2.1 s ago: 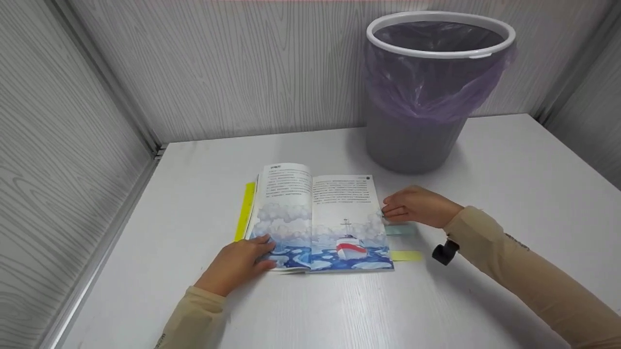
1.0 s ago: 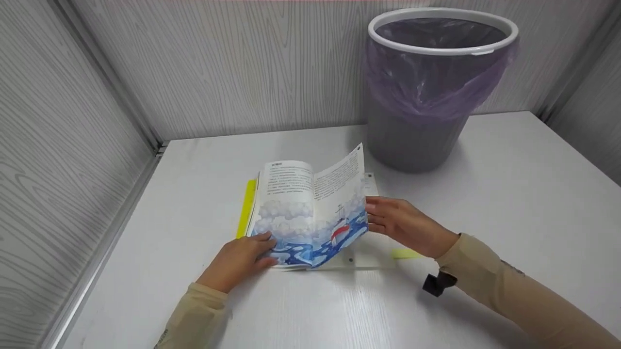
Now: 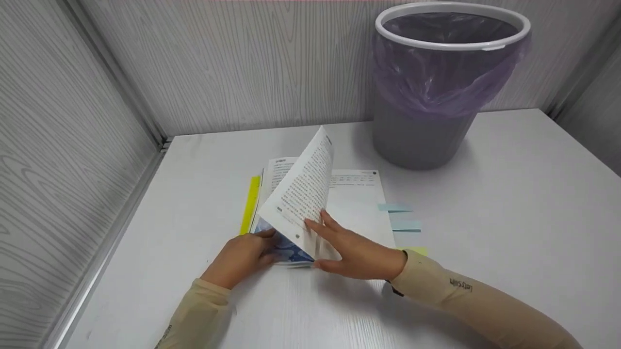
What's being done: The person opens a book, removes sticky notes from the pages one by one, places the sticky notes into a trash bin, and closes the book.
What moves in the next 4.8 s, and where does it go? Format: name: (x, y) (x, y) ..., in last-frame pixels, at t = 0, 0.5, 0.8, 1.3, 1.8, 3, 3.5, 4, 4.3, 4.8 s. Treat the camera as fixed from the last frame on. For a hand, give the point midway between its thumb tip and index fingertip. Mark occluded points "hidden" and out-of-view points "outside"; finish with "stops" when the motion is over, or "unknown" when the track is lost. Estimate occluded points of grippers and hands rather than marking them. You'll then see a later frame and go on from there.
left hand: (276, 244) (270, 241) (253, 239) (263, 214) (291, 233) stops
right hand: (305, 238) (306, 244) (304, 246) (304, 247) (305, 247) (386, 203) (386, 203) (392, 203) (393, 205) (394, 209)

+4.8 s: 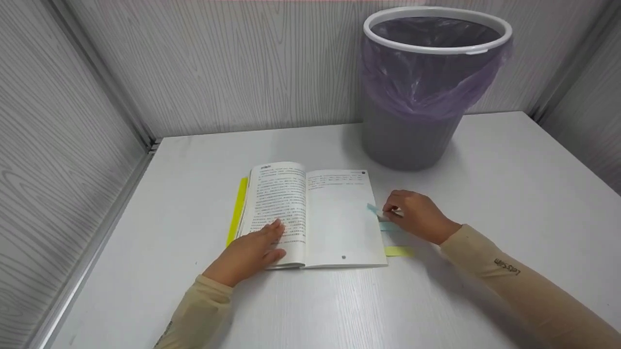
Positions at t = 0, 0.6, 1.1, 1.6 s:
light blue sticky strip: (379, 211) (415, 152) (467, 56) hidden
right hand: (381, 211) (418, 151) (475, 58) unknown

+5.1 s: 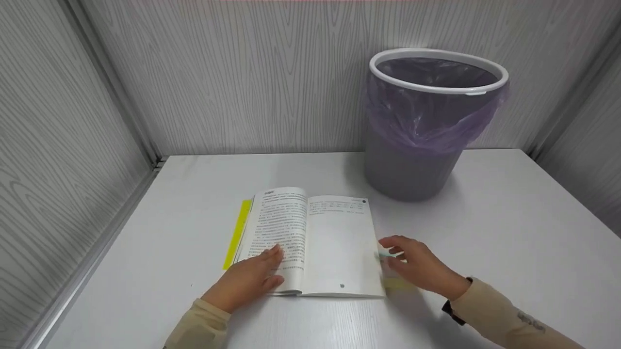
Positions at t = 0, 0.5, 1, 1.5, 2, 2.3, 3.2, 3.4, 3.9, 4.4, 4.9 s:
left hand: (279, 262) (279, 262) (279, 262) (278, 261) (278, 257) (279, 260) (279, 276) (277, 296) (283, 242) (284, 246) (281, 248)
right hand: (377, 247) (382, 263) (384, 254) (343, 245) (296, 259) (294, 271) stops

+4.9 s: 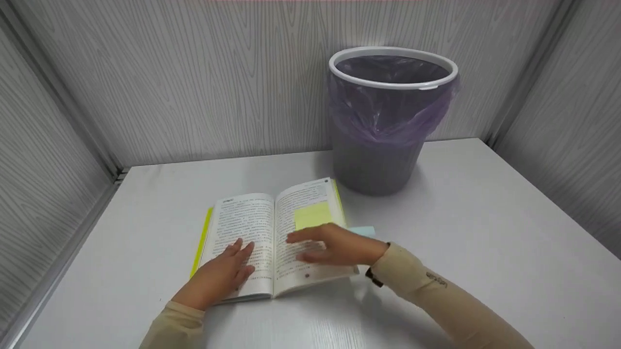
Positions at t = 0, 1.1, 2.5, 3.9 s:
yellow square sticky note: (312, 217) (320, 231) (314, 221) (332, 210)
left hand: (251, 253) (281, 267) (285, 264) unknown
right hand: (288, 245) (321, 253) (322, 216) (342, 207)

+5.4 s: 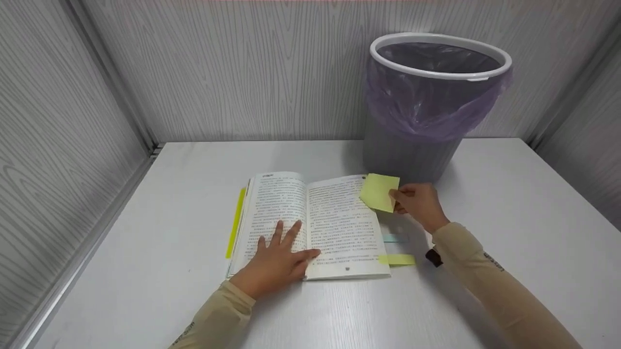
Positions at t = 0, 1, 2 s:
yellow square sticky note: (379, 192) (446, 83) hidden
right hand: (386, 190) (470, 87) unknown

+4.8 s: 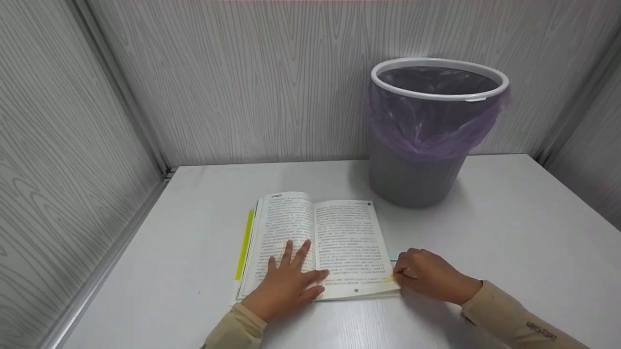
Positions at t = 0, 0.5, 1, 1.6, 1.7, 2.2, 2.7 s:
yellow sticky strip: (392, 278) (393, 275) (400, 266) (441, 205) (449, 176) (472, 81) hidden
right hand: (391, 275) (391, 271) (397, 259) (434, 198) (447, 173) (469, 81) unknown

